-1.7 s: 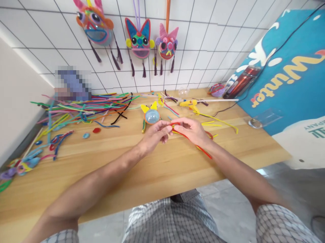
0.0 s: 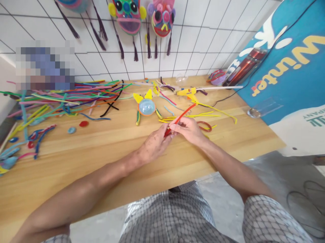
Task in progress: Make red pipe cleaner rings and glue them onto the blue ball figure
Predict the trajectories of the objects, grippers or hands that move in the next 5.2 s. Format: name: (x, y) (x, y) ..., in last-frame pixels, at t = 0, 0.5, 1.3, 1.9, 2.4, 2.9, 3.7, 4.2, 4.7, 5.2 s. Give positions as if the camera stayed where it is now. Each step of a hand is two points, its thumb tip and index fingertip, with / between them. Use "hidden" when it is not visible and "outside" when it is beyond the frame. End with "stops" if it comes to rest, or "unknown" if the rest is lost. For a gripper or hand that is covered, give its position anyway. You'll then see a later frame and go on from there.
red pipe cleaner: (174, 124) (172, 128) (170, 129) (172, 127) (171, 124) (167, 120) (149, 99) (154, 110) (157, 114) (159, 116)
red and yellow scissors: (203, 126) (203, 126) (203, 126) (203, 126) (203, 126) (194, 129) (185, 112) (169, 121) (168, 124) (167, 124)
left hand: (173, 136)/(173, 132) (178, 137)/(175, 135) (174, 133)/(171, 133) (172, 128)/(169, 134) (170, 126)/(166, 132) (165, 123)/(163, 129) (149, 102)/(147, 110) (153, 112)/(151, 121) (156, 115)/(153, 126) (157, 117)/(156, 126)
right hand: (167, 127)/(170, 127) (169, 126)/(172, 128) (169, 127)/(170, 128) (167, 129)/(169, 128) (175, 121)/(176, 120) (198, 130)/(197, 125) (183, 115)/(176, 106) (164, 130)/(165, 124) (163, 132)/(166, 127) (163, 131)/(164, 126)

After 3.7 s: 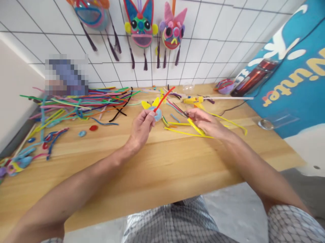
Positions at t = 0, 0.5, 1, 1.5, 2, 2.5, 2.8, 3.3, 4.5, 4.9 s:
red pipe cleaner: (156, 108) (160, 119) (164, 123) (165, 125) (165, 125) (164, 125) (164, 125) (164, 125) (162, 126) (160, 127)
red and yellow scissors: (191, 122) (175, 130) (175, 133) (174, 134) (174, 134) (174, 134) (174, 134) (174, 134) (190, 136) (190, 139)
left hand: (157, 111)/(154, 118) (160, 120)/(157, 129) (163, 123)/(159, 134) (163, 126)/(162, 135) (163, 126)/(162, 135) (163, 126)/(161, 136) (164, 125)/(161, 136) (164, 125)/(161, 136) (164, 126)/(163, 131) (159, 120)/(154, 125)
right hand: (190, 125)/(183, 115) (170, 140)/(171, 132) (169, 142)/(172, 136) (169, 140)/(170, 135) (169, 142)/(170, 135) (169, 141)/(170, 135) (168, 142)/(170, 136) (167, 141)/(169, 136) (184, 145)/(186, 138) (190, 144)/(183, 140)

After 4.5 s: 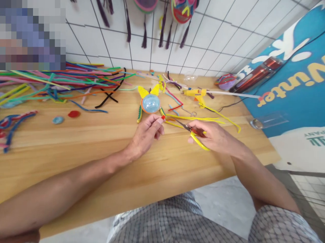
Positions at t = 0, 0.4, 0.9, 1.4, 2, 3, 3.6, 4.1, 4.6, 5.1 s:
red pipe cleaner: (162, 118) (161, 119) (163, 108) (165, 112) (169, 119) (169, 124) (170, 122) (172, 123) (169, 121) (164, 118)
short red pipe cleaner piece: hidden hidden hidden hidden hidden (174, 119) (174, 118) (176, 118) (177, 129) (178, 142)
red and yellow scissors: (192, 132) (195, 136) (186, 127) (186, 120) (186, 121) (217, 117) (238, 115) (238, 117) stops
left hand: (166, 118)/(163, 124) (160, 111)/(154, 116) (162, 115)/(160, 111) (162, 118)/(162, 117) (165, 125)/(167, 127) (164, 129)/(166, 130) (164, 128)/(166, 130) (166, 128)/(167, 131) (163, 126)/(164, 130) (162, 124)/(159, 128)
right hand: (186, 140)/(187, 133) (196, 141)/(185, 135) (199, 124)/(176, 133) (196, 117)/(177, 125) (196, 117)/(175, 124) (210, 128)/(206, 121) (238, 117)/(236, 113) unknown

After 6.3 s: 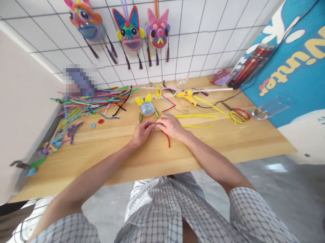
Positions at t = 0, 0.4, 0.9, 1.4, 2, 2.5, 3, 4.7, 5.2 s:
yellow glue gun: (185, 95) (185, 95) (190, 94) (184, 86) (190, 93) (190, 92) stops
yellow pipe cleaner: (215, 108) (215, 108) (215, 108) (215, 108) (215, 108) (215, 108) (215, 108) (217, 86) (198, 95)
left hand: (157, 125)/(155, 126) (149, 128)/(149, 131) (149, 129)/(150, 132) (149, 129)/(150, 132) (150, 129)/(151, 132) (150, 130)/(151, 133) (151, 130)/(152, 133) (151, 131)/(152, 134) (150, 130)/(152, 131)
right hand: (156, 125)/(156, 125) (191, 108)/(193, 106) (197, 101)/(196, 99) (190, 90)/(189, 88) (196, 96)/(196, 95) (196, 100)/(196, 94) (166, 88)/(167, 88) (201, 86)/(199, 88) (206, 99)/(204, 99)

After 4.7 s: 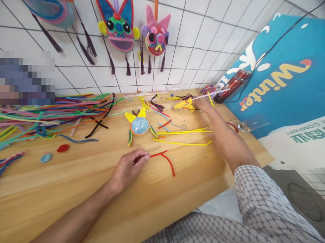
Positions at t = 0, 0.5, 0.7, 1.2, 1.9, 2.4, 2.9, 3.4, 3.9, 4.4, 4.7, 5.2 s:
red pipe cleaner: (157, 155) (157, 153) (157, 154) (158, 155) (152, 151) (149, 150) (146, 145) (146, 146) (148, 151) stops
yellow pipe cleaner: (211, 101) (200, 111) (192, 124) stops
left hand: (148, 156)/(149, 160) (147, 155)/(148, 155) (149, 157)/(150, 157) (149, 158)/(150, 159) (147, 154)/(148, 154) (147, 154)/(146, 157) (141, 147)/(138, 152) (142, 149)/(139, 152) (138, 150)/(140, 152) (142, 153)/(143, 155) (140, 151)/(141, 150) (141, 152)/(142, 152)
right hand: (192, 98)/(190, 100) (203, 113)/(200, 113) (213, 121)/(215, 115) (213, 131)/(207, 127) (151, 153)/(148, 150) (151, 147)/(152, 149) (153, 153)/(148, 146) (153, 141)/(152, 141) (151, 143)/(155, 139) (150, 145)/(154, 140) (150, 146)/(156, 139) (149, 150)/(152, 141)

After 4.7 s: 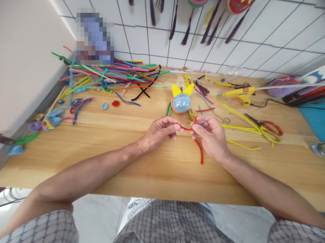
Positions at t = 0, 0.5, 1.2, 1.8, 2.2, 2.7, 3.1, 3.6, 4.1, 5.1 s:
red pipe cleaner: (187, 129) (187, 130) (185, 135) (185, 134) (187, 136) (189, 137) (188, 136) (185, 135) stops
left hand: (183, 126)/(179, 127) (183, 126)/(179, 128) (186, 129)/(179, 131) (185, 130)/(182, 129) (188, 137)/(183, 137) (190, 141)/(183, 141) (189, 139)/(183, 139) (187, 132)/(181, 134) (185, 132)/(180, 133) (184, 129)/(181, 129)
right hand: (191, 125)/(197, 121) (190, 128)/(193, 121) (187, 132)/(188, 128) (187, 130)/(188, 127) (186, 129)/(190, 127) (191, 128)/(190, 129) (190, 129)/(189, 128) (187, 129)/(187, 127) (187, 129)/(183, 128) (186, 130)/(186, 129)

